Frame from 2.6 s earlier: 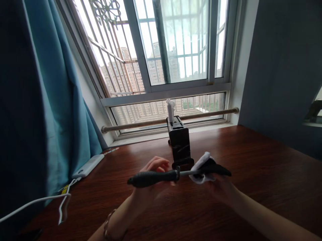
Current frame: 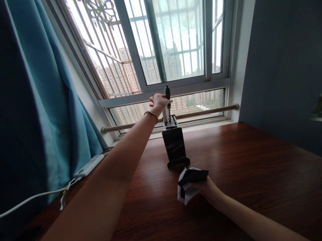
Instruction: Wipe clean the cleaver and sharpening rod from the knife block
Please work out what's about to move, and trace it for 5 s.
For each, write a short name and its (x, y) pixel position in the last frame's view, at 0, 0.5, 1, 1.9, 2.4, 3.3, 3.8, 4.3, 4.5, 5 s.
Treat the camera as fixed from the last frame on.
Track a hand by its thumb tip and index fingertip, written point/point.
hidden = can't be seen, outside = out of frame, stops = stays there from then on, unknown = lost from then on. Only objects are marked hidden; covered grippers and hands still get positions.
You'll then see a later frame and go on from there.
black-handled sharpening rod: (169, 104) (169, 111) (168, 112) (168, 112) (168, 112) (168, 112) (168, 113) (191, 109) (218, 104) (237, 102)
black and pale gray cloth: (191, 183) (190, 182) (189, 181) (181, 188) (193, 183) (230, 191) (234, 195) stops
black and steel knife block: (174, 142) (174, 142) (174, 142) (174, 142) (174, 142) (174, 142) (173, 140) (197, 135) (222, 133) (239, 134)
left hand: (173, 102)/(168, 99) (175, 116)/(170, 115) (174, 167)/(172, 162) (170, 182)/(166, 181) (172, 181)/(172, 180) (167, 174)/(168, 175) unknown

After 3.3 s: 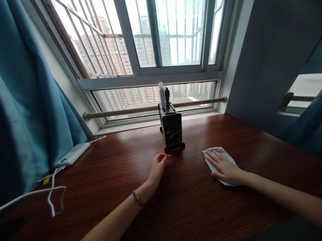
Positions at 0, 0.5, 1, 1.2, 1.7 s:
black-handled sharpening rod: (168, 99) (167, 99) (191, 96) (215, 93) (232, 93)
black and steel knife block: (171, 127) (171, 127) (193, 122) (215, 121) (229, 121)
right hand: (211, 173)/(206, 157) (179, 139)/(178, 132) (207, 132)/(204, 128) (226, 130)/(224, 128) (237, 136)/(246, 129)

